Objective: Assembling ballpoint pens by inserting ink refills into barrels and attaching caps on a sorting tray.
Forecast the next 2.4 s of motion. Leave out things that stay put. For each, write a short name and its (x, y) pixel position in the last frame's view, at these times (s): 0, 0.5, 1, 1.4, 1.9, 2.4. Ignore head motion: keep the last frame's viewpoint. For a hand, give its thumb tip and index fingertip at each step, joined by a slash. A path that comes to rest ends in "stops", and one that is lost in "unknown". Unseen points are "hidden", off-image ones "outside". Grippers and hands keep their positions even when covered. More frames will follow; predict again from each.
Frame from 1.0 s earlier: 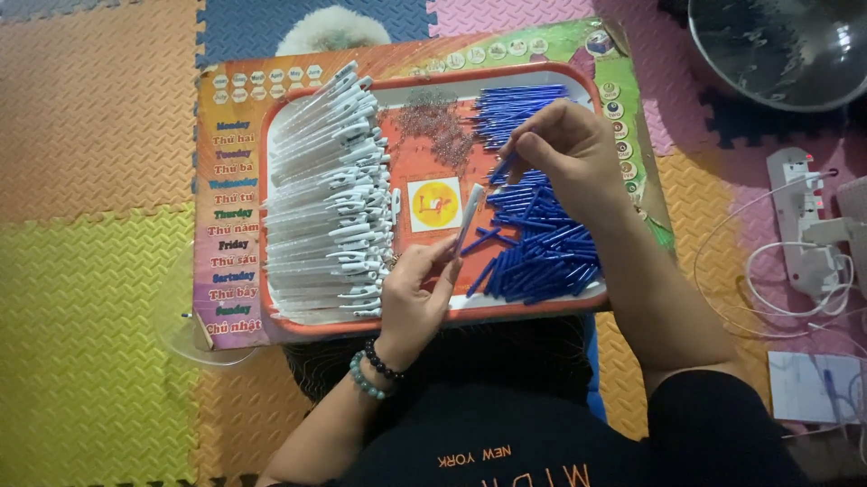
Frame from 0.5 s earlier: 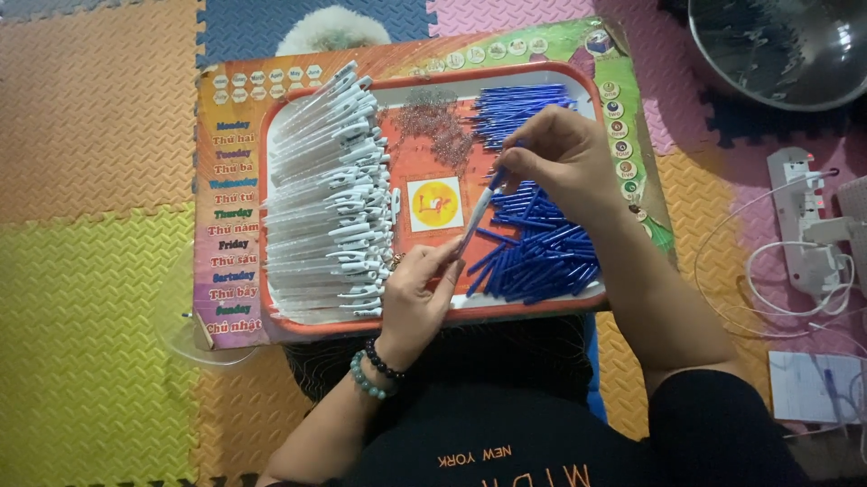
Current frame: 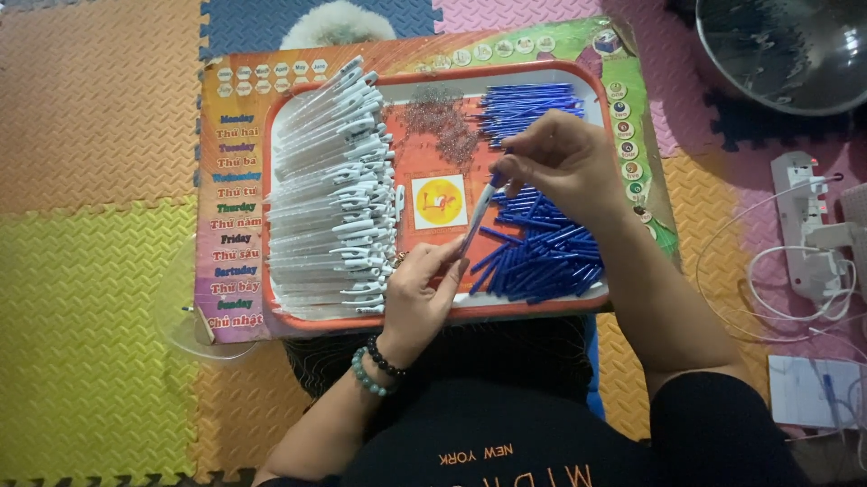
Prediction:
blue ink refill: (500, 173) (501, 168) (490, 196) (480, 196) stops
right hand: (510, 159)/(508, 146) (515, 154)/(506, 143) (509, 171)/(504, 158) (499, 176)/(489, 168) (496, 180)/(491, 176) (500, 182)/(491, 176)

